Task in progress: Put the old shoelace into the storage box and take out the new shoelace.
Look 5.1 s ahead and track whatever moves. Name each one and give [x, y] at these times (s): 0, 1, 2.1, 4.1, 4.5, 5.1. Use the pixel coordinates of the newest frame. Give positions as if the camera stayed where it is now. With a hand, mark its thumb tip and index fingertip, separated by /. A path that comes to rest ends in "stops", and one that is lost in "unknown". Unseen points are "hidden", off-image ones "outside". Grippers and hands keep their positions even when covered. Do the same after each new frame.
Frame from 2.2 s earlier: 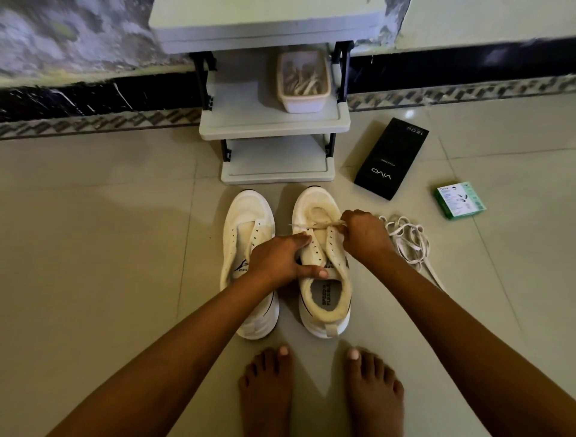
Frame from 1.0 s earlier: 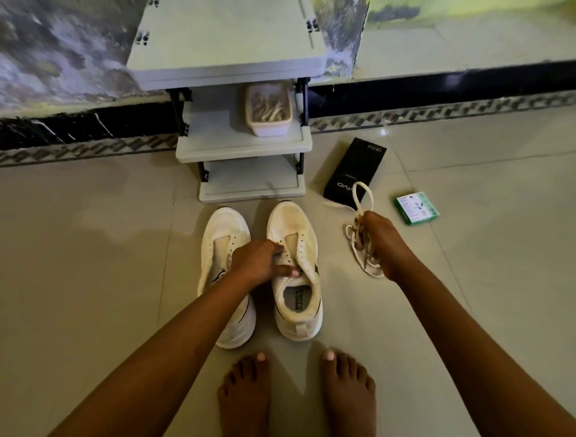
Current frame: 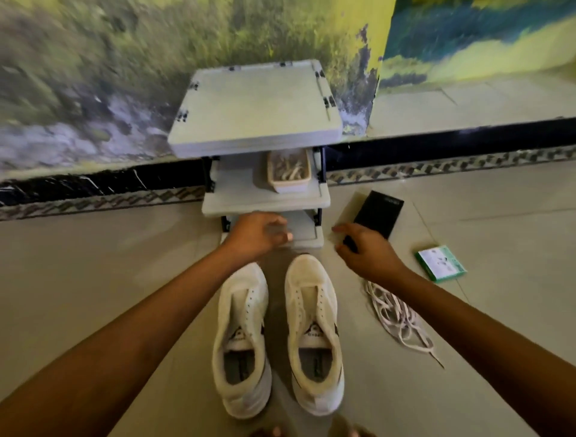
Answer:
white plastic storage box: [290, 172] [290, 197] [347, 257] [381, 296] [353, 293] [298, 287]
translucent tan box lid: [290, 166] [288, 186] [346, 244] [362, 356] stops
clean white shoelaces: [290, 170] [292, 192] hidden [381, 301] [343, 302] [310, 293]
left hand: [291, 237]/[287, 225] [283, 213]/[279, 198] [346, 283]/[351, 212] [349, 283]/[352, 277] [344, 286]/[348, 257] [274, 422]/outside
right hand: [334, 243]/[332, 225] [332, 192]/[309, 208] [363, 231]/[327, 232] [369, 419]/[373, 406] unknown

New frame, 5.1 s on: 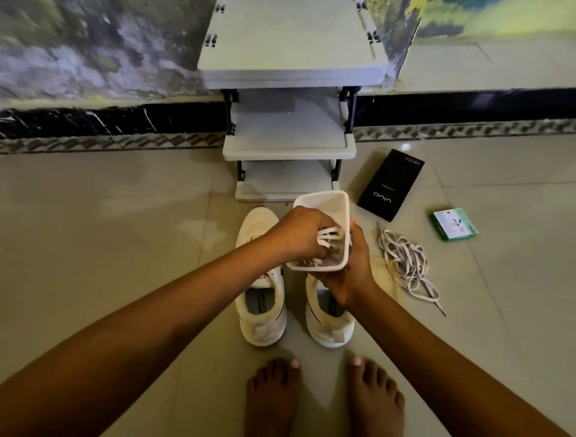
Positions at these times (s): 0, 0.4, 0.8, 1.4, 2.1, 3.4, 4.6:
white plastic storage box: [321, 231] [302, 220] [278, 216] [297, 220] [430, 209] [421, 146] [361, 149]
worn off-white shoelaces: [409, 264] [409, 264] [409, 264] [409, 264] [407, 269] [371, 108] [353, 81]
clean white shoelaces: [326, 241] [214, 189] [152, 262] [170, 278] stops
left hand: [286, 350]/[286, 377] [276, 340]/[288, 376] [166, 270]/[165, 263] [188, 248]/[187, 236] [392, 264]/[400, 247] [374, 95]/[385, 85] [357, 56]/[365, 39]
right hand: [342, 220]/[316, 218] [316, 203]/[299, 204] [294, 200]/[271, 199] [312, 204]/[290, 204] [380, 347]/[379, 339] [450, 125]/[415, 127] [396, 128]/[359, 123]

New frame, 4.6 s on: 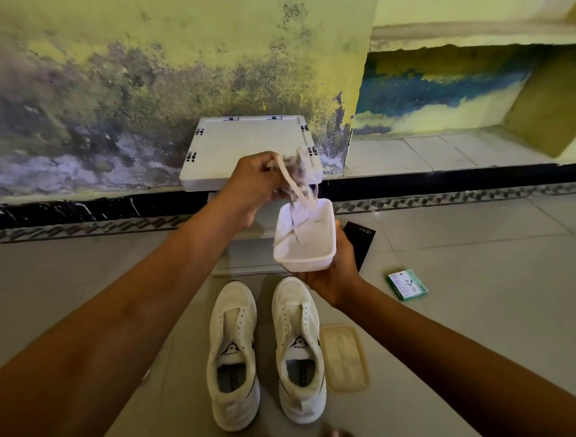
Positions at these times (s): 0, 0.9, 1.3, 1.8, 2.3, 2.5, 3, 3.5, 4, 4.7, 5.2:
white plastic storage box: [305, 235] [304, 235] [313, 233] [307, 234] [289, 241] [294, 244] [316, 233] [312, 252] [334, 256] [349, 267] [396, 294]
worn off-white shoelaces: [297, 185] [303, 238] [316, 233] [311, 235] [290, 242] [294, 249] [316, 235] [317, 259] [345, 263] [360, 270] [401, 292]
left hand: [291, 177]/[293, 169] [290, 239]/[304, 223] [294, 263]/[312, 244] [297, 231]/[306, 227] [291, 208]/[299, 197] [293, 229]/[305, 222] [283, 272]/[306, 249] [312, 251]/[317, 247] [337, 252]/[355, 248] [343, 244]/[364, 238] [351, 352]/[346, 318]
right hand: [328, 219]/[301, 217] [325, 220]/[294, 222] [331, 219]/[301, 222] [327, 219]/[298, 222] [306, 224]/[278, 228] [308, 227]/[278, 232] [336, 218]/[305, 222] [333, 235]/[301, 238] [353, 240]/[322, 242] [370, 253]/[339, 252] [413, 287]/[387, 279]

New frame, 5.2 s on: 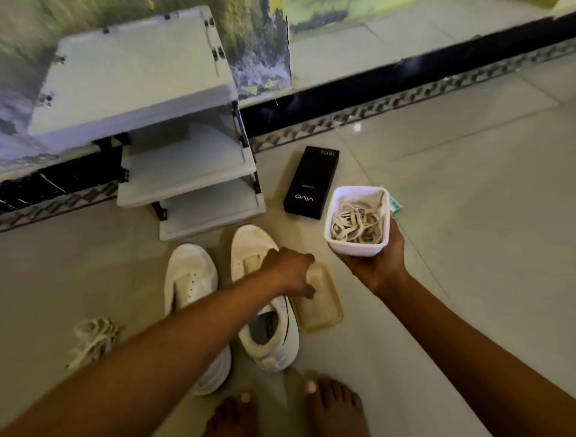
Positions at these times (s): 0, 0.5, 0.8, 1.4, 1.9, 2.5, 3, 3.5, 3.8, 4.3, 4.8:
white plastic storage box: [358, 221] [368, 233] [334, 218] [279, 231] [278, 228] [276, 229] [275, 239] [281, 225] [275, 206] [237, 192] [193, 137]
translucent tan box lid: [317, 299] [331, 294] [282, 243] [265, 231] [271, 225] [275, 227] [274, 239] [281, 224] [274, 203] [237, 188] [193, 132]
worn off-white shoelaces: [357, 221] [368, 234] [335, 223] [278, 235] [278, 229] [276, 233] [274, 243] [281, 227] [274, 208] [238, 195] [195, 136]
left hand: [316, 293]/[311, 257] [326, 285]/[316, 267] [281, 213]/[283, 219] [273, 182]/[277, 201] [270, 223]/[263, 189] [277, 240]/[256, 185] [263, 223]/[264, 209] [257, 240]/[271, 230] [249, 224]/[263, 227] [223, 213]/[228, 212] [185, 143]/[184, 143]
right hand: [375, 210]/[347, 206] [317, 350]/[310, 366] [316, 353]/[309, 368] [298, 216]/[279, 213] [304, 212]/[276, 212] [300, 218]/[274, 216] [300, 188]/[275, 210] [312, 179]/[283, 202] [315, 189]/[281, 198] [276, 174]/[250, 195] [231, 190]/[236, 152]

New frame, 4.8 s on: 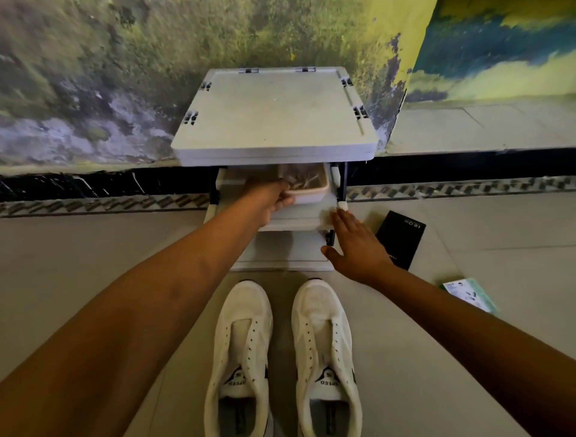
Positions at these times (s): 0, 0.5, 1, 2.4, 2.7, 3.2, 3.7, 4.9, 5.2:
clean white shoelaces: [136, 373] [136, 373] [117, 374] hidden hidden hidden hidden hidden hidden
left hand: [291, 185]/[287, 184] [266, 219]/[270, 218] [122, 385]/[124, 367] unknown
right hand: [321, 243]/[335, 205] [302, 249]/[320, 215] [189, 344]/[189, 296] [290, 100]/[246, 161] [378, 141]/[329, 167] [355, 132]/[354, 151] [380, 155]/[345, 160] [335, 131]/[347, 133] [343, 112]/[339, 96]

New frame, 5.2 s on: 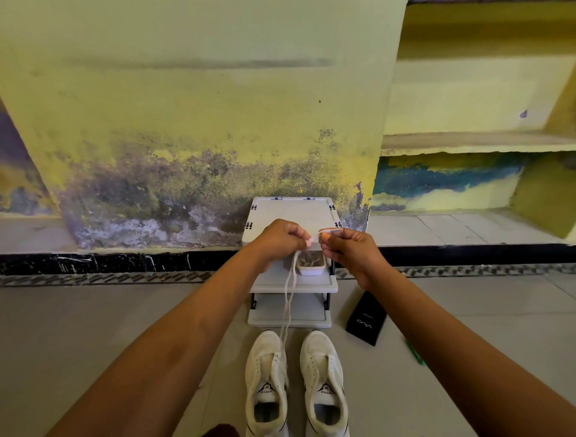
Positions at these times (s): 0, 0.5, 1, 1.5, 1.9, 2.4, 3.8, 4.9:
clean white shoelaces: [292, 275] [306, 272] [313, 267] [317, 269] [317, 266] [317, 266] [289, 288] [289, 258]
left hand: [310, 245]/[311, 242] [317, 236]/[318, 236] [315, 229]/[317, 232] [322, 232]/[322, 231] [322, 225]/[323, 221] [319, 221]/[316, 217] [315, 260]/[305, 272] [230, 246]/[222, 249]
right hand: [322, 237]/[320, 234] [321, 232]/[323, 230] [324, 225]/[324, 225] [324, 222]/[327, 221] [322, 226]/[325, 223] [318, 225]/[317, 223] [307, 260]/[306, 276] [358, 276]/[361, 291]

